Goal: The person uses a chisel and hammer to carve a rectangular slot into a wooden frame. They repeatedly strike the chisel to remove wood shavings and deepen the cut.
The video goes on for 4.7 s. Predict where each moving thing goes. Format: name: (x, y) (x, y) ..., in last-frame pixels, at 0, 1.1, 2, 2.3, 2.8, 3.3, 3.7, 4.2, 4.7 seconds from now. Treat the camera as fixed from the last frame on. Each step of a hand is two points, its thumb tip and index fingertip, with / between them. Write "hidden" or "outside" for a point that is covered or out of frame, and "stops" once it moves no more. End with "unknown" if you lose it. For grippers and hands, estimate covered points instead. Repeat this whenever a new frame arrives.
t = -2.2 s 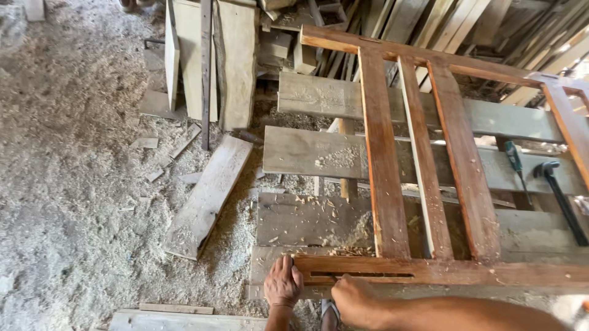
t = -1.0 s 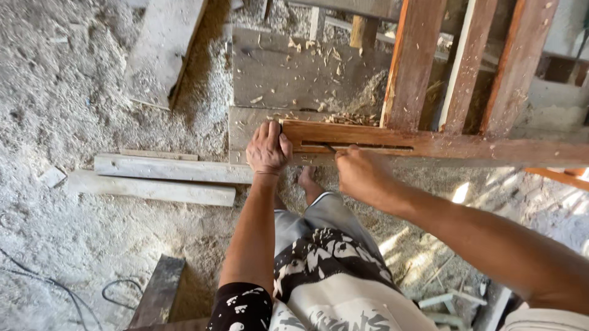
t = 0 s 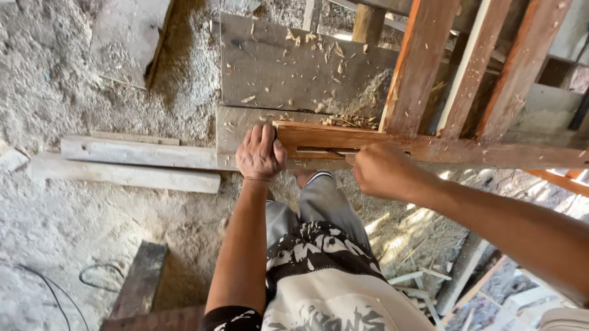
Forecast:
slim chisel with dark green handle: (348, 157) (345, 161) (357, 160) (355, 152) (353, 156) (348, 161) (351, 154) (352, 164) (366, 146)
right hand: (357, 162)/(351, 157) (351, 181)/(344, 164) (365, 180)/(356, 158) (369, 165)/(363, 156) (362, 178)/(351, 160) (354, 178)/(346, 160) (358, 166)/(360, 167) (361, 175)/(355, 157) (381, 161)/(374, 160)

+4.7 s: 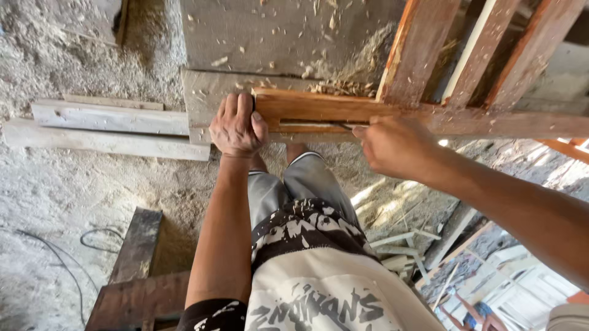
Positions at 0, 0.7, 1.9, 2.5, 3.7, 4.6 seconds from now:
slim chisel with dark green handle: (355, 131) (346, 143) (357, 140) (351, 142) (342, 138) (349, 137)
right hand: (370, 148)/(364, 145) (352, 156)/(351, 146) (370, 156)/(374, 157) (362, 153)/(365, 156) (354, 155)/(347, 139) (367, 148)/(354, 137)

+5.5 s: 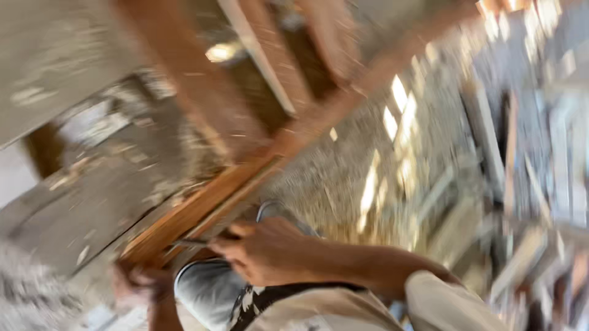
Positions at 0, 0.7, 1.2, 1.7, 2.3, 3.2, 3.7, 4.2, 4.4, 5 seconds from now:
slim chisel with dark green handle: (207, 245) (196, 279) (293, 200) (260, 197) (266, 197) (272, 193) (260, 187) (254, 194) (256, 182) (253, 185)
left hand: (158, 216)/(150, 208) (161, 204)/(149, 199) (177, 210)/(163, 198) (192, 217)/(154, 186) outside outside (222, 209)/(190, 174) stops
right hand: (240, 262)/(215, 239) (205, 302)/(180, 284) (303, 221)/(289, 201) (269, 213)/(264, 197) (271, 207)/(269, 195) (278, 204)/(272, 192) (275, 202)/(274, 191) (269, 216)/(261, 194) (277, 200)/(272, 189) (272, 214)/(269, 204)

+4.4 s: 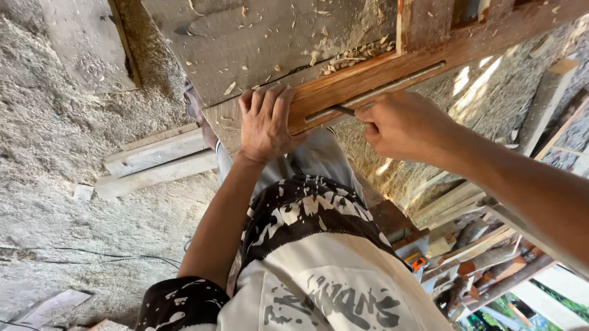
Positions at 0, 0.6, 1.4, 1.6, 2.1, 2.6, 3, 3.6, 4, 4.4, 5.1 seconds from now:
slim chisel with dark green handle: (357, 114) (352, 121) (344, 139) (344, 134) (327, 136) (331, 139) (322, 152) (322, 136) (318, 147) (324, 129) (326, 141)
right hand: (382, 136)/(370, 124) (369, 150)/(363, 140) (351, 152)/(345, 129) (366, 142)/(356, 130) (353, 151)/(351, 142) (351, 148)/(344, 139) (337, 165)/(335, 148) (342, 164)/(336, 137) (333, 171)/(328, 136) (342, 149)/(341, 133) (335, 162)/(335, 134)

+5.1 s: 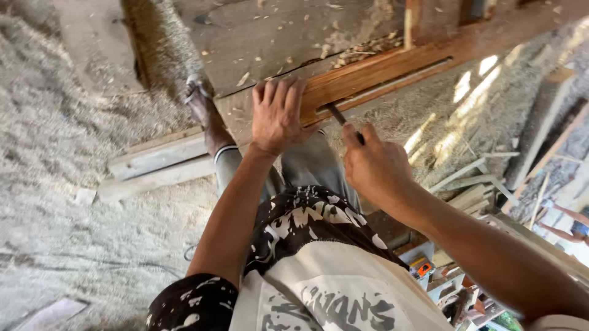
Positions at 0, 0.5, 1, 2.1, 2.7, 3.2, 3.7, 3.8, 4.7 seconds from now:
slim chisel with dark green handle: (348, 128) (348, 134) (507, 150) outside outside outside stops
chisel with teal and white handle: hidden hidden hidden hidden outside outside outside (561, 9) (344, 69)
left hand: (322, 124)/(304, 78) (316, 121)/(306, 74) (321, 130)/(305, 81) (391, 130)/(382, 134) outside outside outside outside (348, 40)/(351, 51)
right hand: (351, 156)/(352, 128) (343, 149)/(345, 123) (470, 151)/(464, 126) (528, 58)/(533, 51) outside outside outside outside outside

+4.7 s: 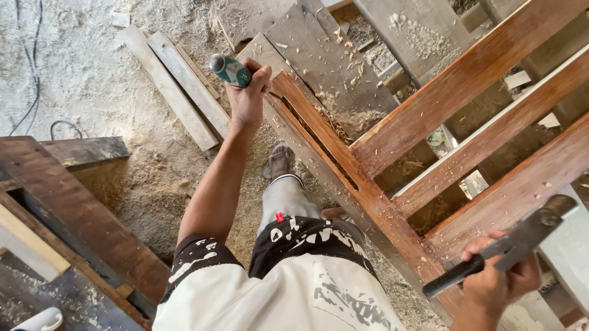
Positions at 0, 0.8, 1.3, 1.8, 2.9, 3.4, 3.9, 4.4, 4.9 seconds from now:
chisel with teal and white handle: (245, 79) (282, 104) hidden hidden (265, 80) (273, 91) (277, 83) (281, 74) (253, 89)
black claw hammer: (502, 250) (446, 210) (329, 91) (298, 75) (435, 141) (352, 91) (268, 39) (364, 80) (382, 93)
left hand: (266, 71)/(262, 80) (300, 98)/(295, 103) (290, 113)/(300, 77) (309, 92)/(308, 77) (283, 88)/(280, 85) (289, 92)/(287, 94) (285, 88)/(292, 90) (294, 81)/(296, 81) (279, 93)/(272, 96)
right hand: (492, 245)/(488, 245) (437, 218)/(442, 213) (290, 106)/(294, 56) (297, 95)/(300, 44) (441, 151)/(442, 122) (371, 136)/(386, 83) (293, 98)/(292, 39) (376, 116)/(390, 79) (392, 126)/(411, 90)

